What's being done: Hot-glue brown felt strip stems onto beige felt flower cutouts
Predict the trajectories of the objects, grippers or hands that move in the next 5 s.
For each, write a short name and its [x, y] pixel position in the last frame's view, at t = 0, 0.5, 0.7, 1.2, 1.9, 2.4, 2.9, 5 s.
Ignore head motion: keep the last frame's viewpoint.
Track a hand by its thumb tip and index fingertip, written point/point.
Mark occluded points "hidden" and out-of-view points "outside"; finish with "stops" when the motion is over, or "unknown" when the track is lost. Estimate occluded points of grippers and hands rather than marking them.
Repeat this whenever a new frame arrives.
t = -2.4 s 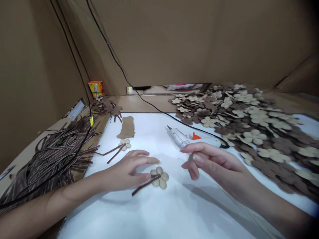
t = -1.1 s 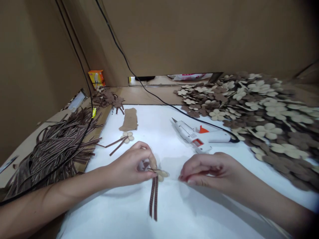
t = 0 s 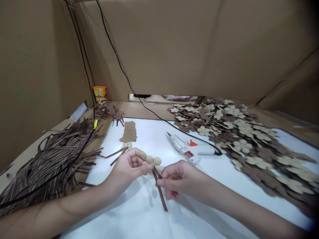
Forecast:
beige felt flower with two brown stems: [154, 164] [147, 166] [145, 165] [144, 165] [146, 174] [138, 162] [137, 165] hidden
left hand: [156, 166]/[148, 161] [156, 169]/[151, 166] [154, 165]/[149, 161] [151, 162]/[147, 153] [150, 170]/[148, 163] [133, 151]/[137, 143] [128, 192]/[118, 203] [187, 235]/[204, 219]
right hand: [155, 183]/[163, 191] [153, 184]/[163, 194] [151, 182]/[160, 192] [152, 177]/[161, 188] [180, 170]/[173, 162] [185, 162]/[176, 152] [170, 161]/[161, 158] unknown

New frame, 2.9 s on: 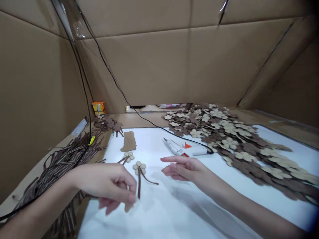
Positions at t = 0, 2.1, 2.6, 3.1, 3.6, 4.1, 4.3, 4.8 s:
beige felt flower with two brown stems: [139, 169] hidden hidden hidden [165, 199] [150, 158] [151, 155] [151, 154]
left hand: [134, 193]/[126, 204] [187, 224]/[200, 210] unknown

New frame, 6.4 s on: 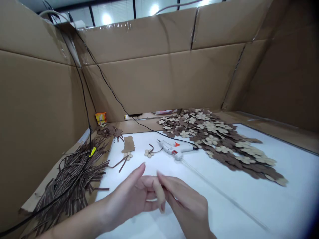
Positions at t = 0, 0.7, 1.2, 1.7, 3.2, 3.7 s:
left hand: [144, 161]/[159, 203] [91, 177]/[103, 173] [105, 186]/[104, 162] unknown
right hand: [163, 189]/[156, 177] [187, 171]/[185, 175] [132, 238]/[131, 191] [123, 222]/[123, 188] [149, 187]/[148, 186] [157, 179]/[157, 172]

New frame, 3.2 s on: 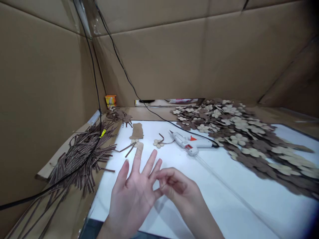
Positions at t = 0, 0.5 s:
left hand: [128, 158]/[143, 144] [160, 180]/[165, 172]
right hand: [158, 181]/[157, 179] [168, 174]/[167, 165]

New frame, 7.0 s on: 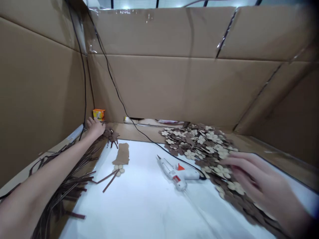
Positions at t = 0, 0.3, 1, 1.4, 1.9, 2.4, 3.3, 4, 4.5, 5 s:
white hot glue gun with red trigger: [174, 174] [174, 174] [174, 174] [175, 175] [177, 177] [183, 198] hidden [183, 211] [181, 208] hidden
beige felt flower cutout: hidden hidden hidden [141, 203] [141, 192] [140, 186] stops
left hand: [108, 124]/[105, 120] [110, 141]/[112, 136] [118, 182]/[127, 183] [125, 209]/[133, 209] [129, 216]/[139, 200] [127, 211]/[141, 194] [127, 206]/[142, 188] [127, 205]/[142, 189] [127, 205]/[141, 191] unknown

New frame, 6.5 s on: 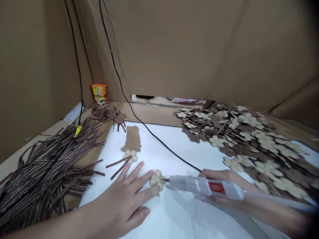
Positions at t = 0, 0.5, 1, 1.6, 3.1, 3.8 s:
white hot glue gun with red trigger: [207, 187] [209, 176] [230, 193] hidden hidden hidden
brown felt strip: hidden hidden hidden hidden [145, 162] [153, 159]
left hand: [144, 207]/[162, 191] [145, 201]/[149, 178] [84, 166]/[80, 167] [86, 157]/[83, 161] [147, 156]/[149, 157] [148, 161]/[149, 160]
right hand: [207, 194]/[207, 195] [215, 163]/[203, 159] unknown

